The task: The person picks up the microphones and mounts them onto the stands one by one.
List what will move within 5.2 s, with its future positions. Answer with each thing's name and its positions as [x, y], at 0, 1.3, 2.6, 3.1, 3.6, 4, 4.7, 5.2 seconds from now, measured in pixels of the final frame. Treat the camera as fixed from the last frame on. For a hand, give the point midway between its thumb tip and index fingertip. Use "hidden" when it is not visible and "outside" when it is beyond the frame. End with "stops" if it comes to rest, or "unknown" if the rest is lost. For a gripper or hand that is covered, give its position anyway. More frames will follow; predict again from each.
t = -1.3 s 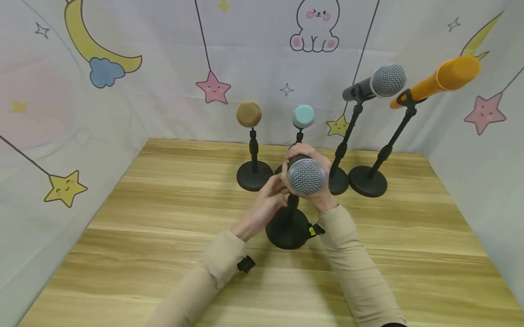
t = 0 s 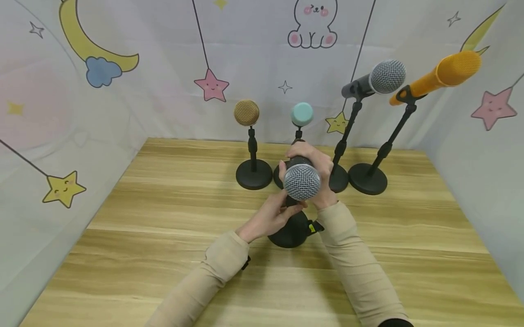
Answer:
left hand: [299, 201] [284, 178] [303, 170] [304, 165] [304, 166] [306, 168] [308, 172] [309, 173]
right hand: [281, 156] [281, 157] [304, 178] [301, 176] [301, 173] [299, 181] [280, 205] [281, 210]

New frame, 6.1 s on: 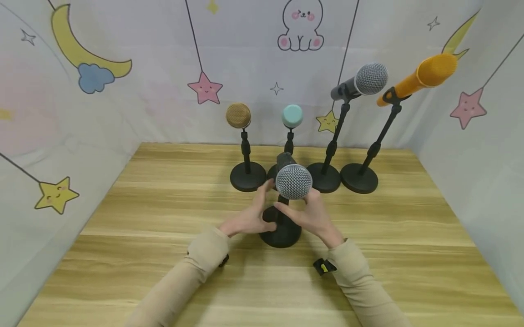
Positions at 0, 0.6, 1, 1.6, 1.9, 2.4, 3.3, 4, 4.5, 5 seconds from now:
black microphone with silver mesh head: [292, 175] [292, 175] [292, 175] [292, 175] [292, 175] [295, 174] [302, 137] stops
black round-base microphone stand: [282, 213] [281, 214] [282, 214] [282, 213] [281, 213] [282, 211] [284, 203] stops
left hand: [273, 199] [287, 205] [291, 213] [292, 219] [290, 220] [290, 219] [285, 203] [285, 204] [283, 220] [282, 220]
right hand: [274, 196] [261, 192] [262, 200] [278, 198] [277, 198] [277, 186] [280, 163] [277, 190] [275, 201] [275, 200]

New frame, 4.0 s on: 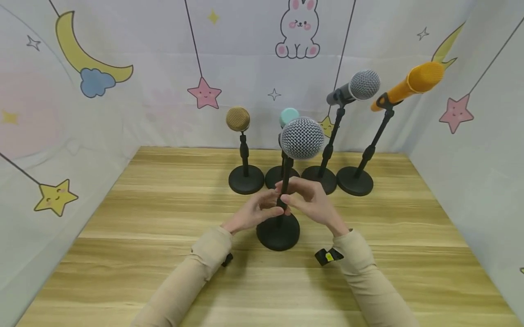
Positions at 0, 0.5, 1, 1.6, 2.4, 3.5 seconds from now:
black microphone with silver mesh head: [298, 138] [298, 138] [298, 138] [298, 138] [264, 150] [173, 126]
black round-base microphone stand: [282, 204] [282, 204] [282, 205] [282, 205] [264, 212] [202, 192]
left hand: [282, 206] [281, 222] [280, 222] [280, 222] [265, 230] [211, 211]
right hand: [275, 191] [273, 202] [273, 201] [273, 201] [269, 206] [275, 206]

